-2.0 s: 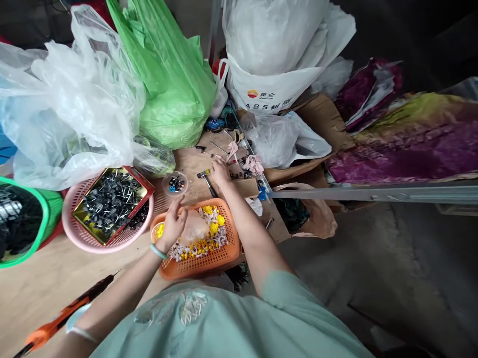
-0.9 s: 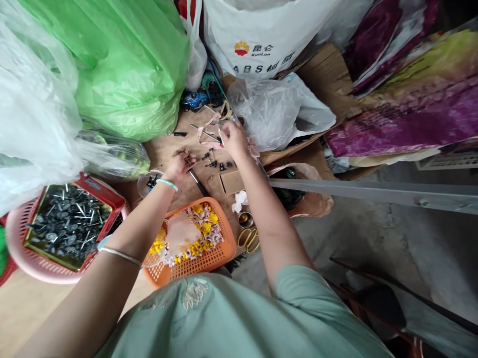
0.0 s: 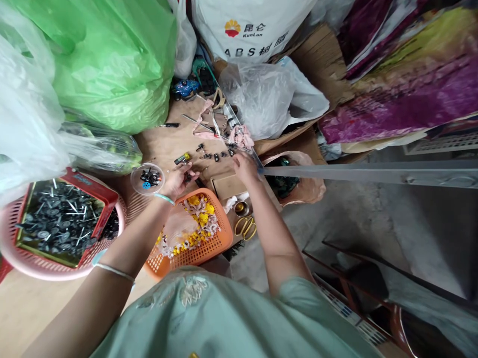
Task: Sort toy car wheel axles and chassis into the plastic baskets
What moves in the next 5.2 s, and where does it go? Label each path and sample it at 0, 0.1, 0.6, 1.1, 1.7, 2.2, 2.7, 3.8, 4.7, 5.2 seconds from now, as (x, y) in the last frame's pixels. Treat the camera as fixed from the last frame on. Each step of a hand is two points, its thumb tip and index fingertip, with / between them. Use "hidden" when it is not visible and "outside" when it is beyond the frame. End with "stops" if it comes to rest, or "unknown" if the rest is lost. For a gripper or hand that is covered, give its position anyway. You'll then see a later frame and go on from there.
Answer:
handful of black wheel axles: (188, 176) (188, 176) (185, 180) (183, 183) (178, 184) (156, 213) hidden (63, 261) hidden hidden
black toy wheel axle: (232, 151) (231, 150) (229, 146) (216, 146) (208, 156) (171, 195) (162, 204) (113, 236) hidden hidden
left hand: (193, 163)/(189, 166) (193, 163)/(189, 167) (188, 171)/(188, 163) (186, 172)/(186, 169) (175, 175)/(181, 165) (153, 205)/(155, 195) unknown
right hand: (234, 161)/(229, 161) (233, 156)/(226, 154) (233, 152)/(228, 151) (219, 148)/(213, 142) (208, 160)/(208, 154) (170, 199)/(169, 193) (158, 211)/(158, 203) (104, 246)/(113, 229) (207, 158)/(204, 156) (162, 169)/(159, 167)

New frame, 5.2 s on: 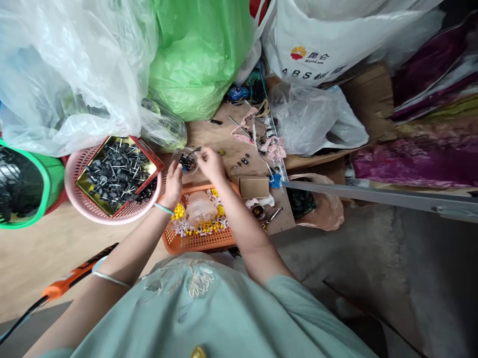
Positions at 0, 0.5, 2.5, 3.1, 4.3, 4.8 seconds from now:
translucent round plastic container: (200, 207) (200, 207) (200, 207) (200, 207) (200, 207) (211, 200)
left hand: (182, 165)/(182, 159) (192, 170)/(192, 164) (196, 199)/(199, 192) (136, 201)/(139, 191) (151, 221)/(151, 212) (163, 219)/(161, 216)
right hand: (201, 156)/(198, 154) (247, 162)/(244, 160) (278, 165)/(277, 158) (149, 206)/(142, 196) (217, 200)/(217, 193) (222, 201)/(223, 200)

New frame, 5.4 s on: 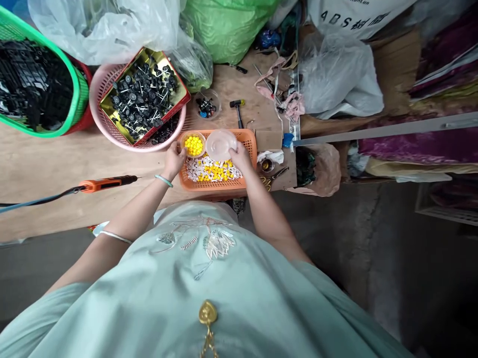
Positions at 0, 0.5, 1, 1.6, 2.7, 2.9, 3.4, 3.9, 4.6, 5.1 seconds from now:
left hand: (187, 148)/(184, 146) (197, 178)/(201, 175) unknown
right hand: (228, 147)/(230, 145) (222, 178)/(219, 178) (226, 174)/(223, 174) (232, 171)/(233, 170) (214, 174)/(213, 176) (213, 174)/(211, 173) (209, 173)/(208, 170) (206, 174)/(208, 171) (223, 150)/(229, 147) (251, 149)/(249, 144)

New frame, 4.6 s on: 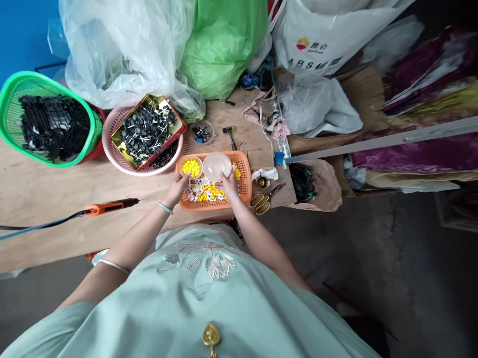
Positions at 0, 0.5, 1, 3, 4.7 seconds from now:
orange plastic basket of yellow and white parts: (213, 182) (214, 180) (214, 185) (269, 102) (269, 102)
clear cup of yellow parts: (191, 168) (277, 74) stops
translucent round plastic container: (217, 167) (284, 96) stops
small hammer with black handle: (232, 137) (232, 137) (232, 137) (235, 147) (235, 147)
small clear tub of black and blue wheels: (202, 132) (202, 132) (202, 132) (203, 132) (223, 107)
left hand: (190, 172)/(189, 173) (186, 178)/(184, 176) (188, 188)/(185, 185) (208, 143)/(203, 142) (222, 144)/(219, 144)
right hand: (218, 171)/(225, 168) (244, 168)/(242, 165) (231, 143)/(233, 143) (259, 142)/(270, 141) (221, 160)/(220, 158)

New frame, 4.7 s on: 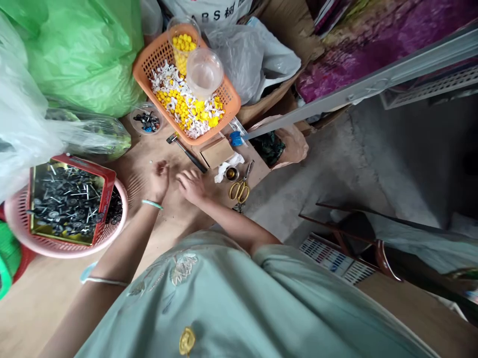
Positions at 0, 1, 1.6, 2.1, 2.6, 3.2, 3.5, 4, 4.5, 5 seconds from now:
crumpled white cloth: (228, 165) (200, 185) (216, 168) (158, 174) (157, 192) (189, 206) (176, 181) (135, 181) (167, 187) (178, 229)
left hand: (169, 162)/(166, 163) (194, 168)/(198, 178) (188, 184)/(198, 188) (172, 224)/(175, 225) (157, 234)/(163, 231) (167, 239)/(166, 227) (179, 238)/(162, 221) (177, 245)/(159, 225) (168, 259)/(152, 238) (164, 261)/(146, 244)
right hand: (178, 180)/(176, 177) (195, 194)/(193, 178) (211, 177)/(205, 164) (166, 173)/(155, 169) (172, 185)/(163, 182) (195, 208)/(191, 203) (188, 189)/(180, 180) (151, 174)/(144, 173) (179, 181)/(175, 176) (195, 226)/(184, 220)

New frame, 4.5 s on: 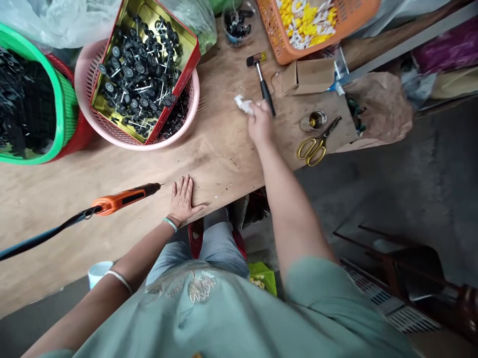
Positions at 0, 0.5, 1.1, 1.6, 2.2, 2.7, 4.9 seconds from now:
crumpled white cloth: (243, 104) (237, 163) (199, 220) (192, 219) (190, 192) (150, 202) hidden
lime green basket of orange toy cars: hidden (139, 258) (139, 258) (139, 258) (139, 258) (139, 258) (140, 271)
left hand: (207, 207)/(192, 179) (205, 203)/(186, 183) (204, 212)/(209, 206) (196, 219)/(200, 211) (186, 224)/(190, 217) (161, 234)/(169, 226) unknown
right hand: (247, 116)/(241, 110) (247, 178)/(235, 168) (210, 213)/(196, 208) (198, 206)/(188, 209) (199, 202)/(187, 200) (165, 211)/(151, 211) (115, 248)/(124, 241)

